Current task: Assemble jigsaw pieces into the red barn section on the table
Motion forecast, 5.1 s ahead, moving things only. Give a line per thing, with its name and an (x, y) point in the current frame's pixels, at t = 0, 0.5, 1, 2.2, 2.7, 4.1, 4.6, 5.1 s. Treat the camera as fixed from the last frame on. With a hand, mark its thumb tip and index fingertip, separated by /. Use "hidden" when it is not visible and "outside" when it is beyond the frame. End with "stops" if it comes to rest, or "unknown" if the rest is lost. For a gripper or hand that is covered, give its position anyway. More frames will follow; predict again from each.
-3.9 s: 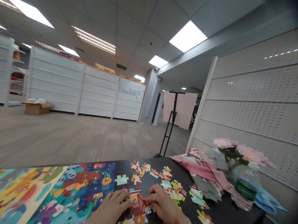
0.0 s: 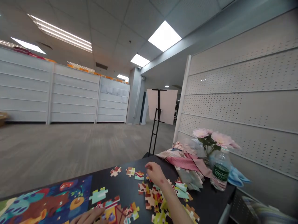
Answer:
mint and red barn roof puzzle piece: (139, 176) (139, 178) (129, 180) (117, 196) stops
right hand: (144, 171)/(145, 170) (141, 183)/(139, 171) (128, 181)/(128, 176) (118, 199)/(116, 192) (142, 180)/(133, 176) (133, 193)/(133, 186) (122, 193)/(122, 183) (99, 219)/(104, 211)

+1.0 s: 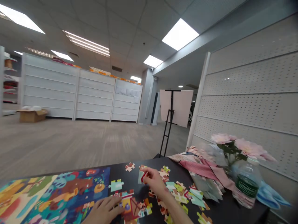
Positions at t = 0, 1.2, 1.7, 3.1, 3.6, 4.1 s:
mint and red barn roof puzzle piece: (142, 177) (131, 190) stops
right hand: (142, 178)/(142, 173) (132, 192)/(131, 186) (155, 180)/(146, 175) (146, 190)/(146, 183) (137, 187)/(136, 179) (119, 205)/(122, 200)

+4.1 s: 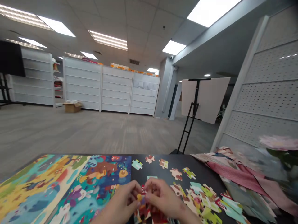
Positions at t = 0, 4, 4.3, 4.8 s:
red barn puzzle piece with white X window: hidden (160, 176) (161, 178) (161, 183)
left hand: (142, 205)/(142, 199) (137, 216)/(141, 211) (132, 219)/(142, 216) (135, 221)/(143, 217)
right hand: (143, 197)/(145, 192) (163, 177)/(158, 163) (162, 176)/(165, 174) (162, 182)/(163, 176)

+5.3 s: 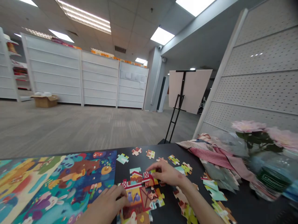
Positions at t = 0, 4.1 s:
left hand: (120, 212)/(128, 209) (134, 187)/(132, 187)
right hand: (152, 176)/(146, 173) (133, 190)/(140, 186)

